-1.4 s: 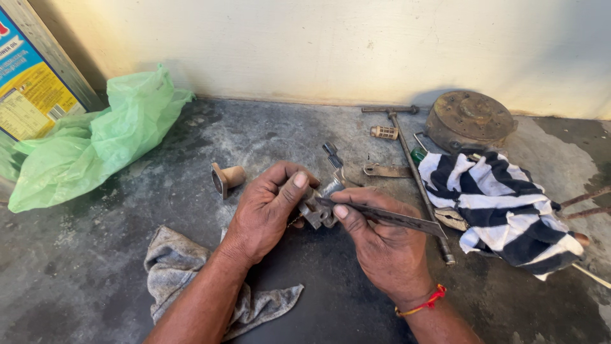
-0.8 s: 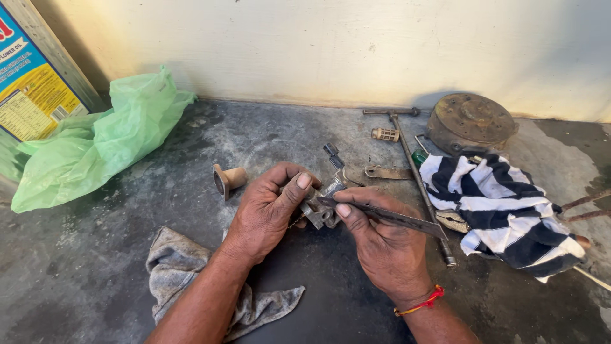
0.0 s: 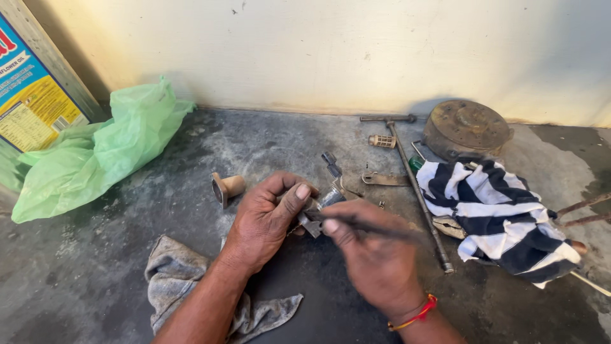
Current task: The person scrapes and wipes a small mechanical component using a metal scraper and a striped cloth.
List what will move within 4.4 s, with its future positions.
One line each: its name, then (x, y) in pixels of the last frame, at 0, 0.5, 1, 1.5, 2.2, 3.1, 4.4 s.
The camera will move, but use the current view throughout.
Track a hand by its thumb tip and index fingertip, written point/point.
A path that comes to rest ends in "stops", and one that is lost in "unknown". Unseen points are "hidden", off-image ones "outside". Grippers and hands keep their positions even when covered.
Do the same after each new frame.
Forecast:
small metal mechanical component: (320, 206) (321, 205) (319, 198) (321, 204) (319, 200) (333, 203) (320, 198)
flat metal scraper blade: (368, 225) (375, 230) (369, 217) (376, 226) (368, 221) (396, 204) (414, 190)
left hand: (308, 185)/(314, 190) (301, 182)/(311, 192) (296, 180)/(307, 190) (296, 179)/(307, 190) (296, 177)/(307, 187) (331, 235)/(321, 173) (326, 231)/(304, 172)
right hand: (330, 218)/(328, 209) (331, 217)/(331, 205) (333, 210)/(331, 199) (332, 211)/(328, 200) (330, 207)/(330, 200) (398, 192)/(400, 160) (377, 198)/(370, 189)

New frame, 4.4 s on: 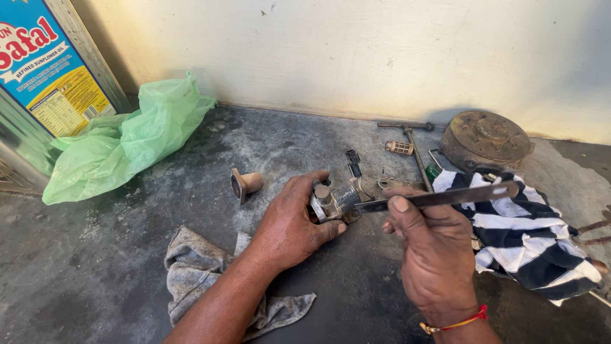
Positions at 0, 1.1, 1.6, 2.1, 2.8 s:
flat metal scraper blade: (436, 199) (413, 224) (393, 227) (394, 228) (392, 220)
left hand: (344, 232)/(325, 173) (344, 227)/(324, 175) (348, 231)/(325, 175) (349, 224)/(323, 175) (350, 219)/(323, 191)
right hand: (398, 204)/(392, 194) (371, 216)/(371, 201) (353, 222)/(352, 206) (353, 218)/(352, 203) (355, 213)/(354, 199)

